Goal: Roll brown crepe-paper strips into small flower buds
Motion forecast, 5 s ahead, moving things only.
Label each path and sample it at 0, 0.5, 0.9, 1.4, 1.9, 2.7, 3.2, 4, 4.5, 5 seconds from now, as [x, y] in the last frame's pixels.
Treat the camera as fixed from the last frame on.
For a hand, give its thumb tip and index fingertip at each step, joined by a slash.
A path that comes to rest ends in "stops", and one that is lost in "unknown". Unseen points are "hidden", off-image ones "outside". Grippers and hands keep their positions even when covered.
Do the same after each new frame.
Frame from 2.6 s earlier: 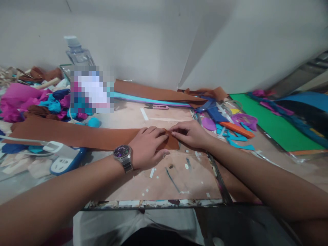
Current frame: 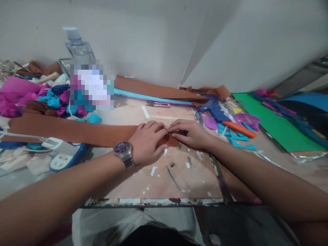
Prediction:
left hand: [166, 146]/[169, 136] [167, 146]/[168, 130] [169, 147]/[168, 128] [169, 146]/[168, 128] [169, 147]/[166, 127] [169, 147]/[170, 134] [169, 147]/[171, 133] [169, 148]/[173, 136] [169, 147]/[172, 133] [167, 139]/[171, 132]
right hand: [173, 134]/[167, 133] [173, 132]/[169, 127] [172, 134]/[169, 132] [171, 132]/[169, 133] [171, 133]/[166, 131] [176, 131]/[165, 129] [180, 130]/[170, 133] [183, 131]/[178, 137] [184, 131]/[178, 131] [177, 132]/[172, 134]

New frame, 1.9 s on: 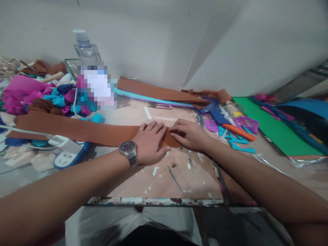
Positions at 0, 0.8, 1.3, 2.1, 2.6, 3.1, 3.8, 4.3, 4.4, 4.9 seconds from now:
left hand: [171, 147]/[168, 128] [171, 148]/[171, 135] [171, 148]/[173, 134] [171, 149]/[175, 137] [170, 148]/[174, 134] [169, 140]/[172, 133] stops
right hand: [173, 134]/[168, 132] [177, 132]/[167, 130] [181, 131]/[172, 134] [185, 133]/[179, 139] [186, 132]/[179, 132] [178, 133]/[174, 135] [177, 134]/[172, 132] [177, 134]/[170, 132] [176, 134]/[171, 134] [175, 133]/[171, 131]

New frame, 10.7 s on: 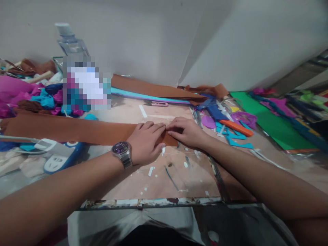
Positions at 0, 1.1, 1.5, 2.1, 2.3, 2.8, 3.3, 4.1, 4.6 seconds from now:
long brown crepe-paper strip: [90, 132] [90, 132] [90, 132] [90, 132] [90, 132] [91, 132] [94, 133] [103, 134] [102, 135]
left hand: [164, 143]/[167, 128] [164, 144]/[165, 128] [163, 144]/[164, 127] [164, 144]/[165, 127] [164, 143]/[166, 126] [161, 134]/[166, 132] [171, 143]/[169, 119] [160, 127]/[164, 119] [160, 129]/[164, 118]
right hand: [169, 131]/[166, 131] [179, 133]/[172, 137] [182, 133]/[176, 139] [179, 132]/[173, 138] [182, 133]/[178, 141] [174, 130]/[170, 131] [171, 134]/[168, 124] [170, 132]/[169, 123] [171, 130]/[173, 131]

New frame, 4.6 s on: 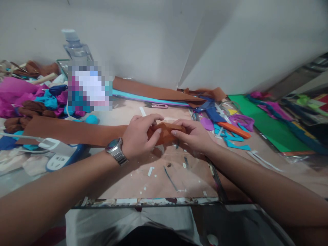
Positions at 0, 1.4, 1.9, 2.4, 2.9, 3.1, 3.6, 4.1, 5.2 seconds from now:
long brown crepe-paper strip: [104, 135] [112, 132] [110, 128] [113, 129] stops
left hand: [159, 130]/[164, 120] [152, 131]/[156, 127] [151, 135]/[159, 123] [165, 142]/[164, 143] [165, 137]/[163, 145] [163, 135]/[160, 143] [164, 136]/[162, 141] stops
right hand: [170, 131]/[172, 132] [180, 121]/[180, 122] [171, 139]/[168, 136] [169, 140]/[167, 139] [168, 138]/[166, 139] [169, 135]/[169, 141] [170, 136]/[168, 140] [171, 138]/[166, 135] [169, 139]/[167, 138]

